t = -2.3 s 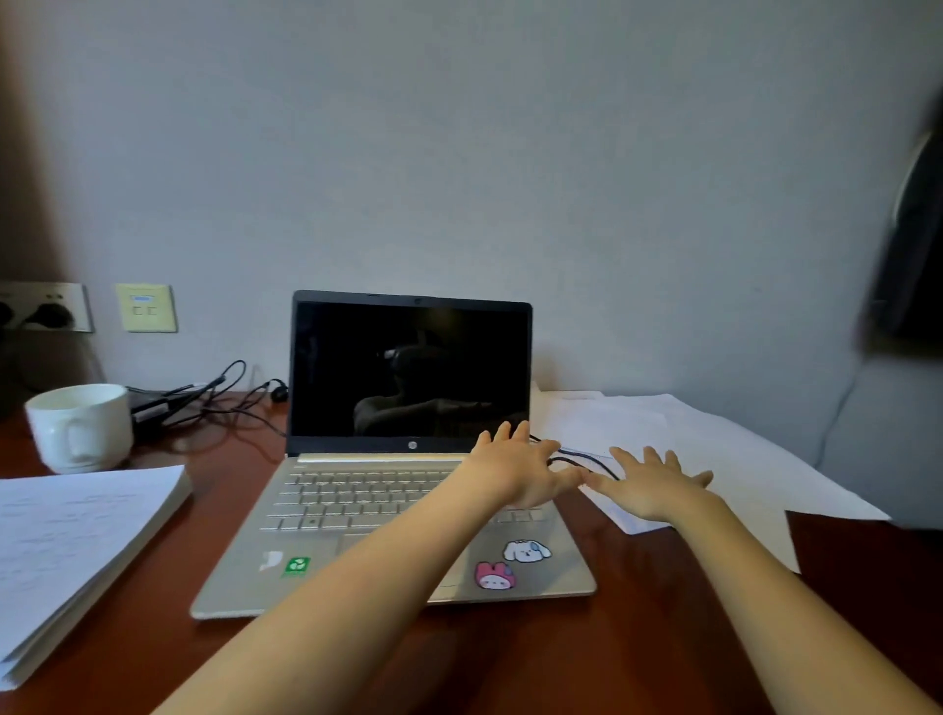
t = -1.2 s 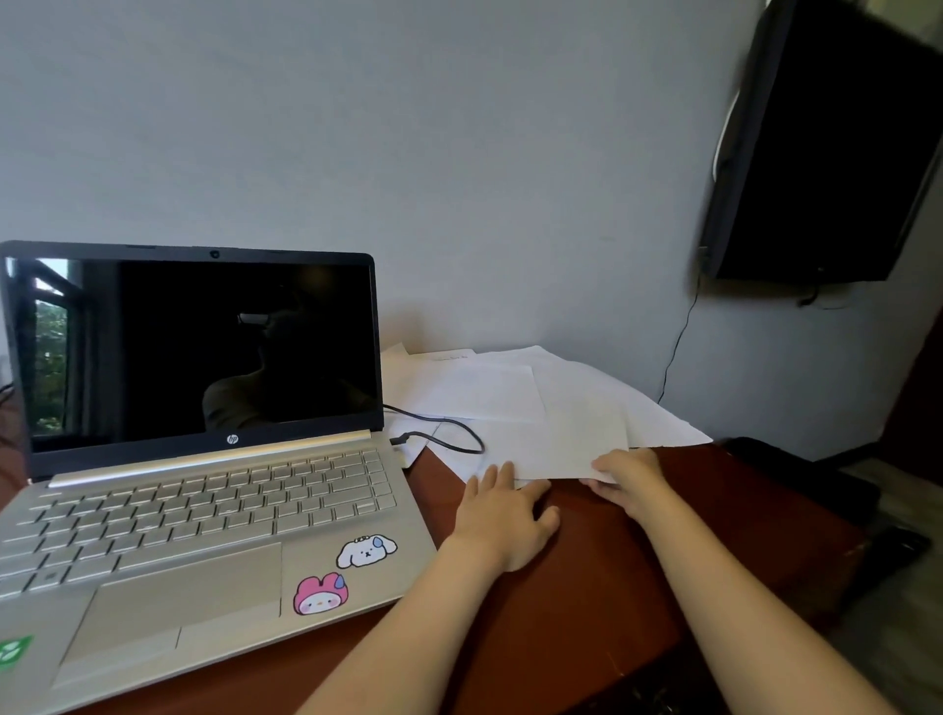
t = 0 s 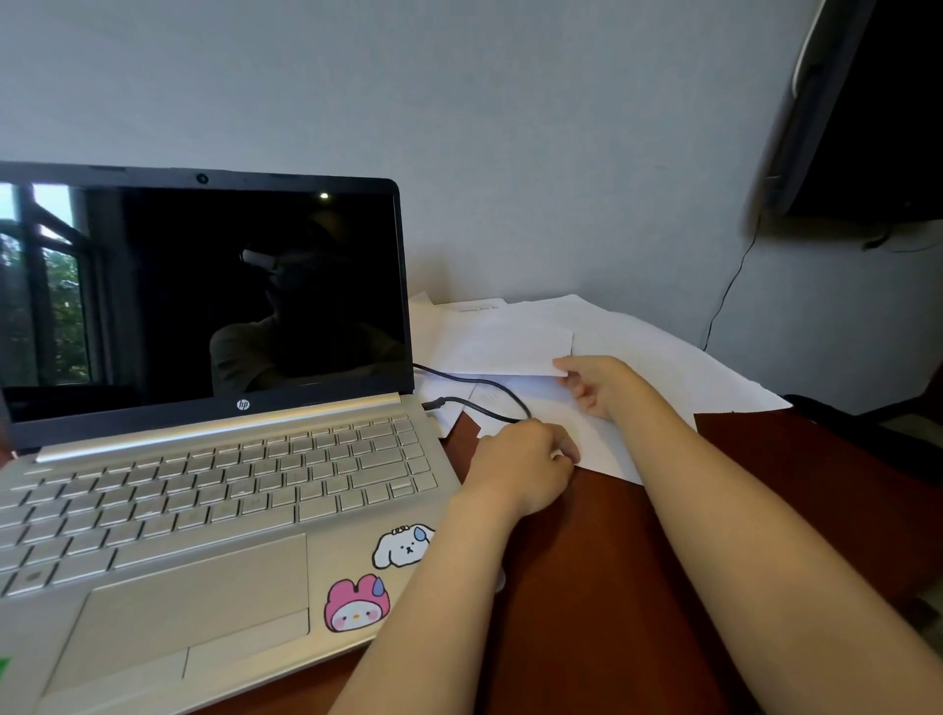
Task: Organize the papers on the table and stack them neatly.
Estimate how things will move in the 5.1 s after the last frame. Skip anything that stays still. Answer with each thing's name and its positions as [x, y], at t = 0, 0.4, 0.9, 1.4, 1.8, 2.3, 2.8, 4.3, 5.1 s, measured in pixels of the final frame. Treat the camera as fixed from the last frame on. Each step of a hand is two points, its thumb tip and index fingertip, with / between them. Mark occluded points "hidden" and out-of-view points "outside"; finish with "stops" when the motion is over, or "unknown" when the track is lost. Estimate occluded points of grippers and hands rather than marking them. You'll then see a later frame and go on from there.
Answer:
bunch of white paper sheets: [508, 354] [585, 368] [587, 386] [621, 393] [626, 407] [606, 406] [603, 387] [615, 379] [637, 394]
left hand: [558, 451]/[579, 454] [563, 452]/[564, 406] [530, 417]/[550, 415] [528, 444]/[549, 408] [514, 426]/[553, 415] [586, 470]/[598, 438] [560, 446]/[562, 417] [574, 423]/[588, 401] [647, 494]/[643, 450]
right hand: [553, 368]/[560, 378] [615, 386]/[612, 397] [644, 402]/[643, 420] [699, 420]/[697, 399] [697, 436]/[692, 426] [682, 440]/[727, 434] [659, 404]/[650, 402] [678, 394]/[664, 385] [661, 457]/[652, 430]

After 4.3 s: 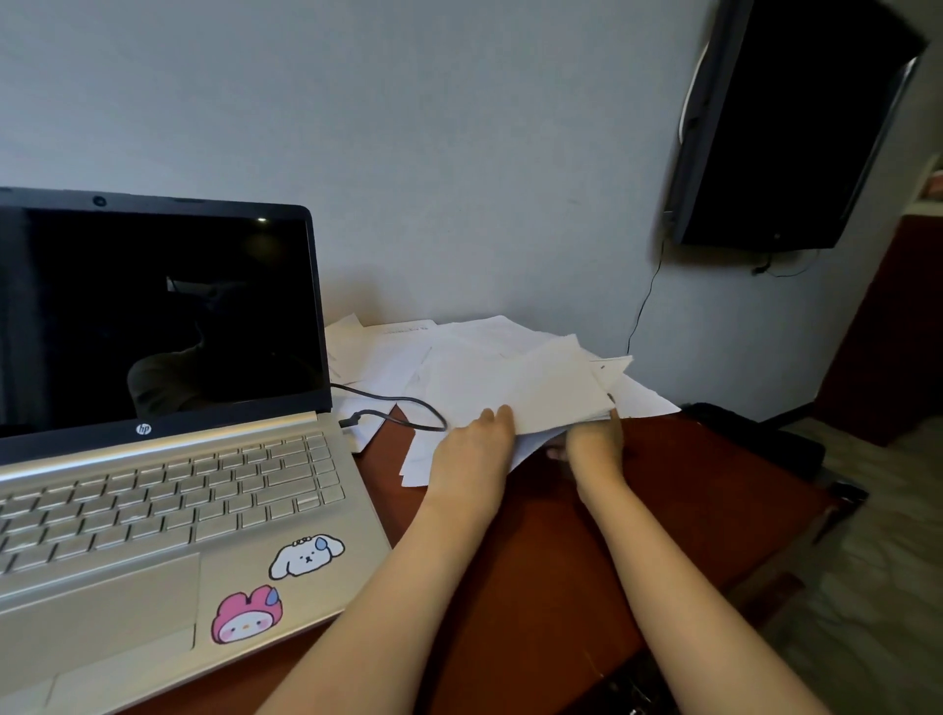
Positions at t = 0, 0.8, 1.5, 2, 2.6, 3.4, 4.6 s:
bunch of white paper sheets: [516, 389] [532, 401] [633, 322] [595, 299] [566, 376] [564, 383] [549, 351]
left hand: [481, 432]/[495, 411] [542, 492]/[543, 454] [479, 334]/[433, 308] [455, 304]/[389, 293] [426, 310]/[424, 301] [434, 318]/[426, 292] [433, 376]/[419, 365]
right hand: [575, 401]/[565, 393] [562, 459]/[556, 435] [724, 397]/[735, 366] [719, 376]/[717, 350] [702, 346]/[697, 333] [712, 321]/[703, 308] [656, 362]/[658, 347]

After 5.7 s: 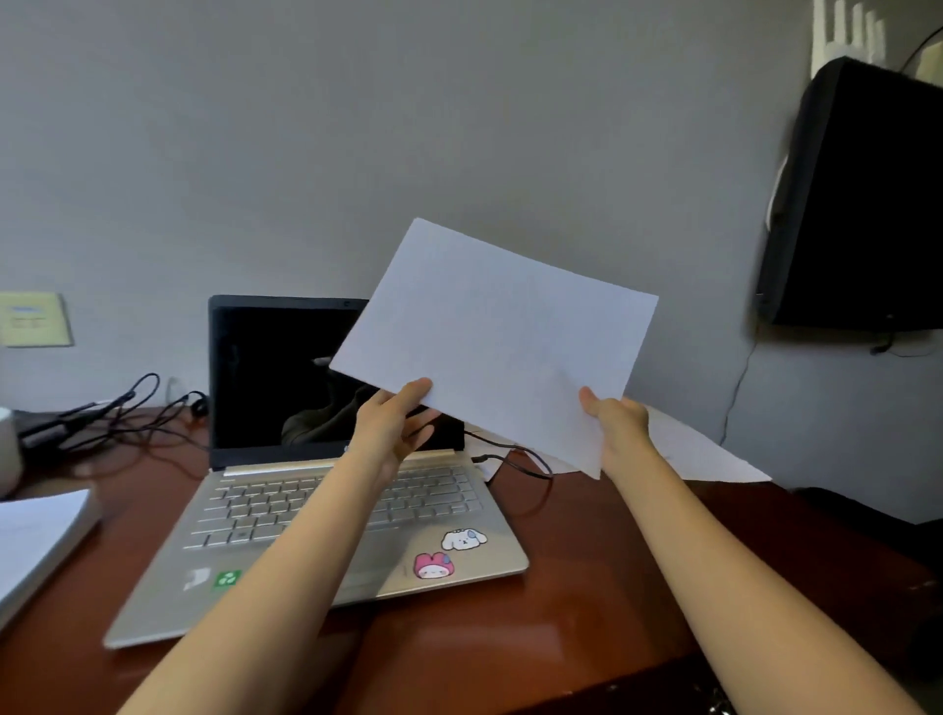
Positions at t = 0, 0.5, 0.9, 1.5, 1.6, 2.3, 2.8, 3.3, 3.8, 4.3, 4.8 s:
bunch of white paper sheets: [501, 342] [288, 352] [44, 383] outside outside outside outside outside outside outside hidden
left hand: [428, 381]/[422, 384] [261, 395]/[253, 392] [12, 431]/[4, 419] outside outside outside outside [167, 499]/[164, 459] [391, 476]/[377, 432] [542, 487]/[526, 456] [619, 522]/[595, 486]
right hand: [577, 393]/[583, 390] [387, 393]/[390, 383] [225, 406]/[224, 397] outside outside outside [36, 552]/[44, 550] [239, 480]/[250, 449] [426, 467]/[443, 432] [566, 482]/[580, 458] [633, 487]/[646, 474]

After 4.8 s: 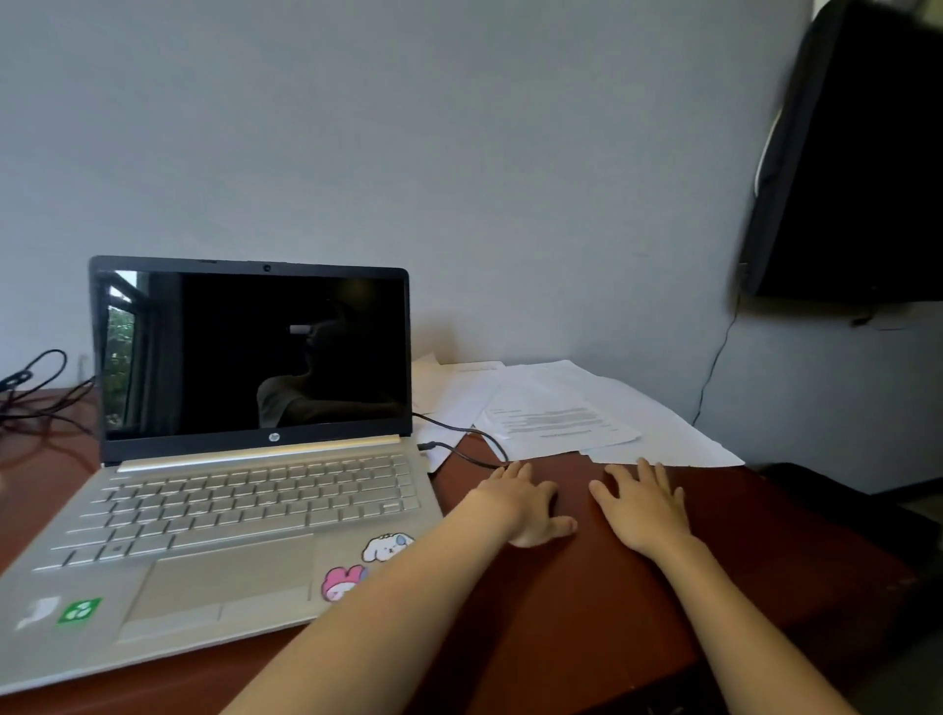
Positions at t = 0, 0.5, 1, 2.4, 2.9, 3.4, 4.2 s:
bunch of worn printed paper sheets: [589, 420] [580, 417] [577, 408] [626, 460] [601, 458] [573, 445] [615, 361]
left hand: [574, 519]/[553, 476] [584, 468]/[548, 439] [565, 455]/[531, 423] [607, 519]/[612, 495] [536, 485]/[567, 476] [531, 460]/[543, 447] [498, 354]/[494, 342]
right hand: [594, 476]/[610, 460] [602, 452]/[615, 442] [582, 444]/[615, 442] [609, 507]/[596, 516] [691, 506]/[719, 448] [641, 466]/[701, 415] [749, 385]/[755, 367]

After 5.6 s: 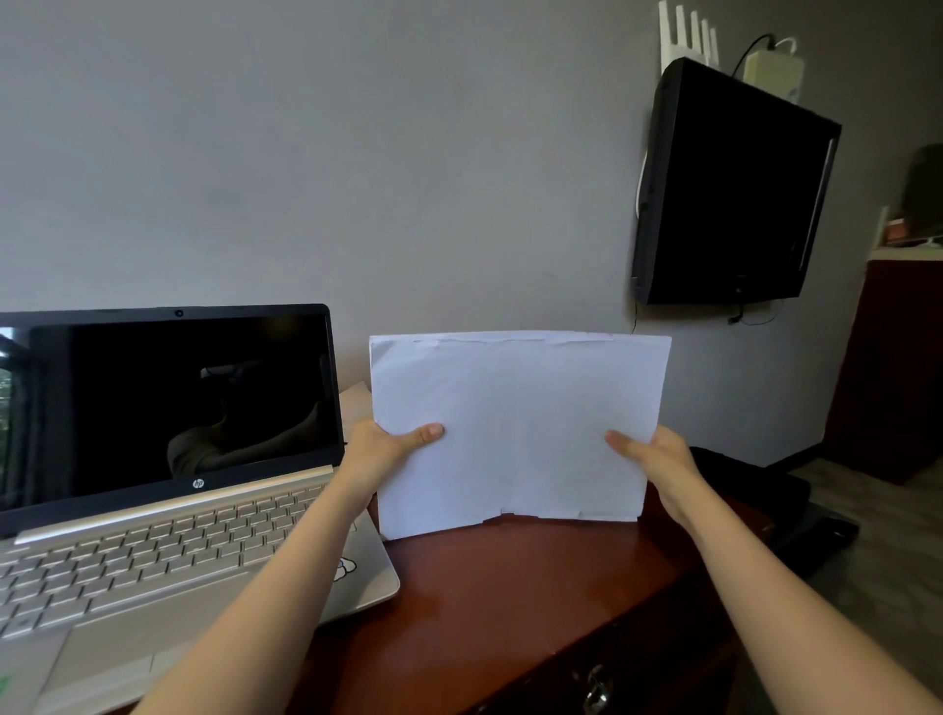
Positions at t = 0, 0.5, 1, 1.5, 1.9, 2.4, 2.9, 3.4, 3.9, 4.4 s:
bunch of worn printed paper sheets: [516, 427] [517, 415] [475, 361] [379, 359] [278, 391] [65, 415] outside outside outside outside
left hand: [444, 423]/[427, 408] [432, 439]/[419, 437] [390, 401]/[385, 386] [302, 391]/[308, 384] [211, 409]/[217, 408] outside outside unknown
right hand: [605, 433]/[608, 418] [605, 450]/[606, 441] [549, 425]/[548, 413] [439, 470]/[430, 452] [343, 504]/[336, 488] [185, 541]/[196, 498] outside outside outside outside

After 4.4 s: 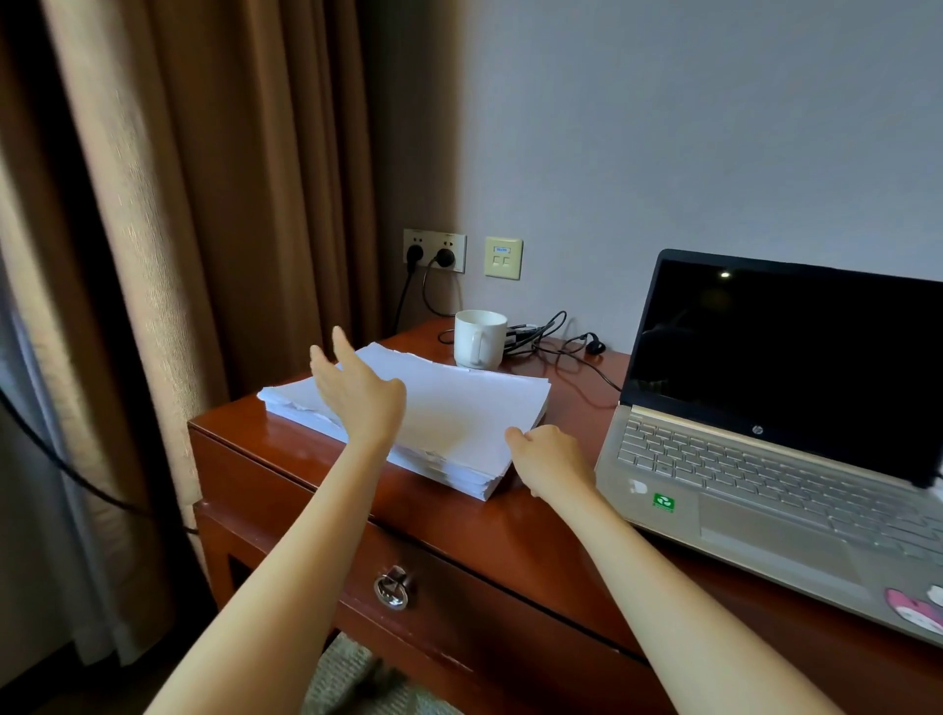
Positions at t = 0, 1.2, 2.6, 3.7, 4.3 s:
left hand: [377, 388]/[330, 331] [718, 444]/[715, 384] outside outside outside
right hand: [517, 428]/[524, 464] [767, 449]/[784, 415] outside outside outside

